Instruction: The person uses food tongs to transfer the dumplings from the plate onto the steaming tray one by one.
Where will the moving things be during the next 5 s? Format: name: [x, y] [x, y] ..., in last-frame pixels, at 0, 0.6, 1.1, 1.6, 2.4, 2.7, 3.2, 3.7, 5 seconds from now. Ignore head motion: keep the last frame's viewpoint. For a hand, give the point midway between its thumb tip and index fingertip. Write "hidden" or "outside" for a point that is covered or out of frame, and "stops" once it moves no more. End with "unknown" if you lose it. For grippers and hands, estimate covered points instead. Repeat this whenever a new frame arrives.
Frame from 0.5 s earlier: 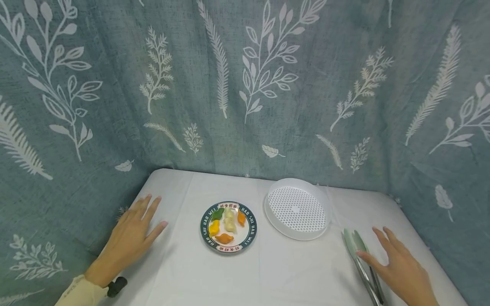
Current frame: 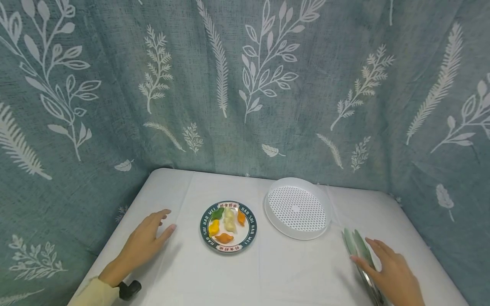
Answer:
metal tongs with green tips: [363, 265] [363, 265] [363, 265] [363, 261] [364, 260] [365, 261] [364, 256] [361, 246] [322, 234]
left hand: [181, 215] [200, 218] [210, 223] [214, 226] stops
right hand: [361, 245] [358, 254] [357, 256] [361, 258] [366, 268] [367, 270] [372, 264] [367, 251] [329, 240]

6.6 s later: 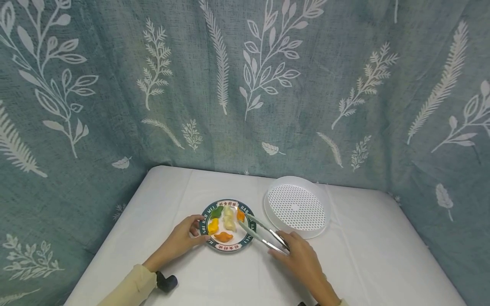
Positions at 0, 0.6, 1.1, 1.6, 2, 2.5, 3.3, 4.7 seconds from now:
metal tongs with green tips: [266, 235] [259, 230] [258, 228] [263, 225] [270, 223] [283, 216] [310, 212] [322, 210]
orange dumpling: [240, 216] [240, 216] [241, 216] [246, 211] [252, 207] [263, 198] [292, 193] [308, 198]
right hand: [277, 238] [273, 233] [270, 232] [277, 230] [282, 227] [294, 220] [319, 217] [330, 222]

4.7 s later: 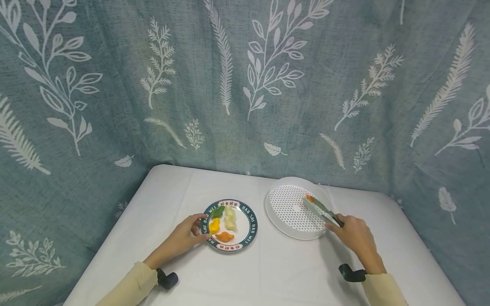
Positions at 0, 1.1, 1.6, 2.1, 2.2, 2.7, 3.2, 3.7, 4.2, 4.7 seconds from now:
metal tongs with green tips: [324, 212] [314, 211] [297, 217] [281, 224] [276, 225] [261, 233] [255, 237] stops
right hand: [332, 223] [323, 217] [307, 221] [291, 228] [288, 230] [274, 237] [269, 241] stops

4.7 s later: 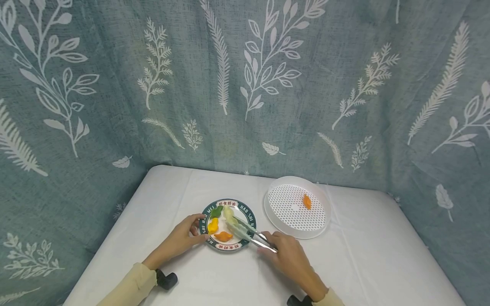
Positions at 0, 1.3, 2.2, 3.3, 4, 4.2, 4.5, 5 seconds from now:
metal tongs with green tips: [251, 235] [273, 220] [288, 213] [309, 208] [311, 205] [310, 206] stops
pale white dumpling: [230, 220] [252, 202] [268, 193] [292, 190] [295, 189] [295, 190] [292, 193] [292, 194]
right hand: [265, 238] [282, 225] [298, 216] [318, 214] stops

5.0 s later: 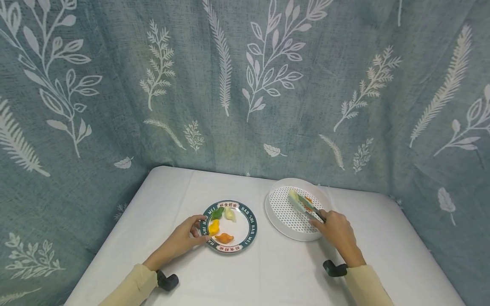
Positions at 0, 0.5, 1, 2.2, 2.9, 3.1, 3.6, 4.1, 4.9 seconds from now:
metal tongs with green tips: [308, 208] [310, 207] [297, 212] [266, 239] [261, 242] [260, 244] [257, 245] [251, 247] [248, 246]
right hand: [319, 216] [320, 213] [308, 215] [278, 242] [274, 245] [273, 247] [270, 248] [264, 248] [262, 248]

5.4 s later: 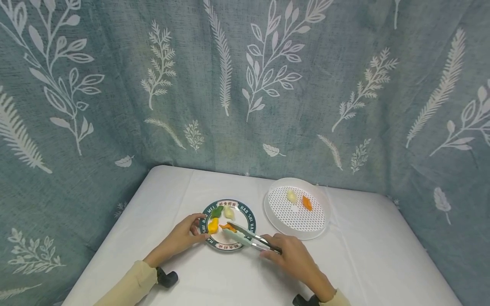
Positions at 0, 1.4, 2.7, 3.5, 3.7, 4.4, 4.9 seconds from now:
metal tongs with green tips: [252, 239] [280, 227] [304, 217] [310, 218] [310, 217] [303, 214] [282, 224]
orange dumpling: [229, 228] [257, 210] [286, 201] [293, 201] [291, 207] stops
right hand: [265, 243] [291, 233] [315, 225] [322, 225] [322, 225] [314, 221] [294, 228]

